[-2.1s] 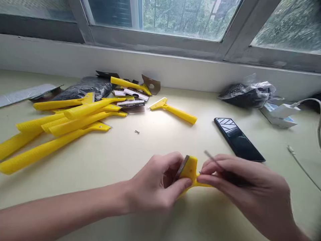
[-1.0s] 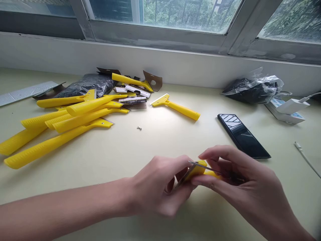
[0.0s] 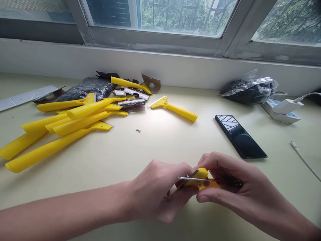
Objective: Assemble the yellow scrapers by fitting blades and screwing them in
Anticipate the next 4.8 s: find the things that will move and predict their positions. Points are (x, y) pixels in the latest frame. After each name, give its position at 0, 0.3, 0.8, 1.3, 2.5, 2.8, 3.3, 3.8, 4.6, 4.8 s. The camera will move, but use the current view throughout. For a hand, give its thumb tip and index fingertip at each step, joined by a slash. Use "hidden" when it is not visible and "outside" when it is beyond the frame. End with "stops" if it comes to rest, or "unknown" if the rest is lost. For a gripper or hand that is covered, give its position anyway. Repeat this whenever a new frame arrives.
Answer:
yellow scraper with blade: (201, 179) (200, 175) (201, 175) (199, 175) (193, 176) (193, 178) (190, 163) stops
small screwdriver: (213, 180) (212, 180) (212, 179) (218, 172) (210, 166) (211, 156) (239, 160) (224, 169) (232, 175) (225, 175)
left hand: (188, 193)/(199, 189) (194, 193)/(196, 191) (191, 194)/(200, 192) (191, 194)/(193, 191) (196, 183)/(189, 180) (196, 172)/(182, 171) (192, 161)/(180, 156) (192, 161)/(180, 158) (194, 163)/(182, 157) (194, 164)/(182, 159)
right hand: (197, 190)/(202, 182) (197, 181)/(200, 183) (198, 180)/(203, 187) (196, 179)/(206, 187) (194, 172)/(196, 172) (198, 163)/(193, 151) (273, 141)/(248, 158) (275, 141)/(226, 169) unknown

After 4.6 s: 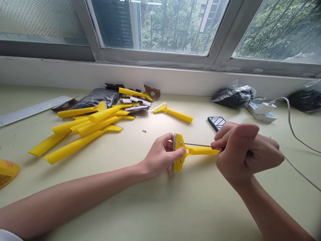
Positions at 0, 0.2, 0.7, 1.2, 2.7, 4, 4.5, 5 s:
small screwdriver: (213, 147) (209, 148) (207, 146) (205, 140) (198, 133) stops
right hand: (245, 130)/(218, 152) (231, 132)/(212, 151) (224, 128)/(211, 150) (242, 113)/(207, 133) (215, 125)/(205, 124) (206, 132)/(206, 134) (204, 130)/(211, 134) (199, 127)/(210, 135)

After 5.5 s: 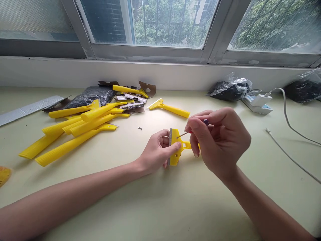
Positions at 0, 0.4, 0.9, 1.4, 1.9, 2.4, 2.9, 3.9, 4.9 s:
small screwdriver: (190, 130) (189, 130) (188, 130) (187, 129) (186, 126) (188, 128) (183, 128) (188, 117) (189, 123)
right hand: (194, 122)/(203, 130) (193, 123)/(203, 129) (189, 122)/(203, 129) (191, 119)/(196, 125) (190, 117)/(185, 113) (187, 119)/(199, 122) (178, 123)/(179, 124) (187, 123)/(177, 122) (185, 124)/(186, 110)

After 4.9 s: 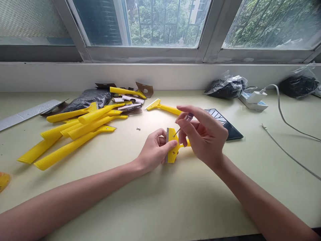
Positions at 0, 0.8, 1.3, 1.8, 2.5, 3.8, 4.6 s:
right hand: (181, 123)/(180, 110) (198, 111)/(188, 105) (189, 114)/(189, 119) (192, 121)/(182, 119) (180, 118)/(188, 117) (184, 116)/(203, 123) (197, 113)/(188, 110)

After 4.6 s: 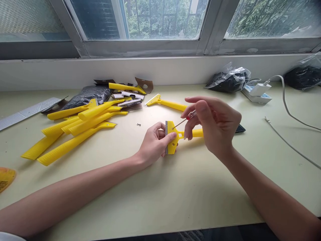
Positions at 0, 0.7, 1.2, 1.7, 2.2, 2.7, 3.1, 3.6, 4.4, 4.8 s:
right hand: (197, 105)/(188, 102) (185, 108)/(186, 110) (186, 108)/(183, 97) (175, 118)/(189, 116) (194, 106)/(185, 109) (189, 107)/(199, 111) (193, 104)/(187, 106) (187, 105)/(196, 110) (186, 106)/(189, 108) (187, 108)/(192, 101)

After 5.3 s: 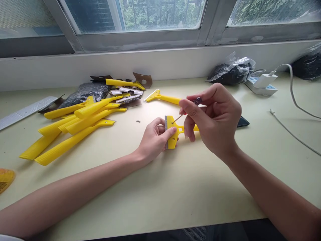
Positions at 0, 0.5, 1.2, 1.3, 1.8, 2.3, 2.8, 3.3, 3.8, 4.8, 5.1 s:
small screwdriver: (184, 112) (184, 111) (187, 111) (186, 112) (182, 111) (185, 112) (188, 115) (192, 118) (197, 120) (190, 121) (188, 122)
right hand: (186, 102)/(196, 109) (192, 100)/(188, 101) (189, 100)/(187, 89) (190, 102)/(184, 90) (188, 102)/(182, 101) (182, 105)/(189, 105) (180, 108)/(198, 115) (178, 108)/(204, 122) (180, 110)/(218, 127) unknown

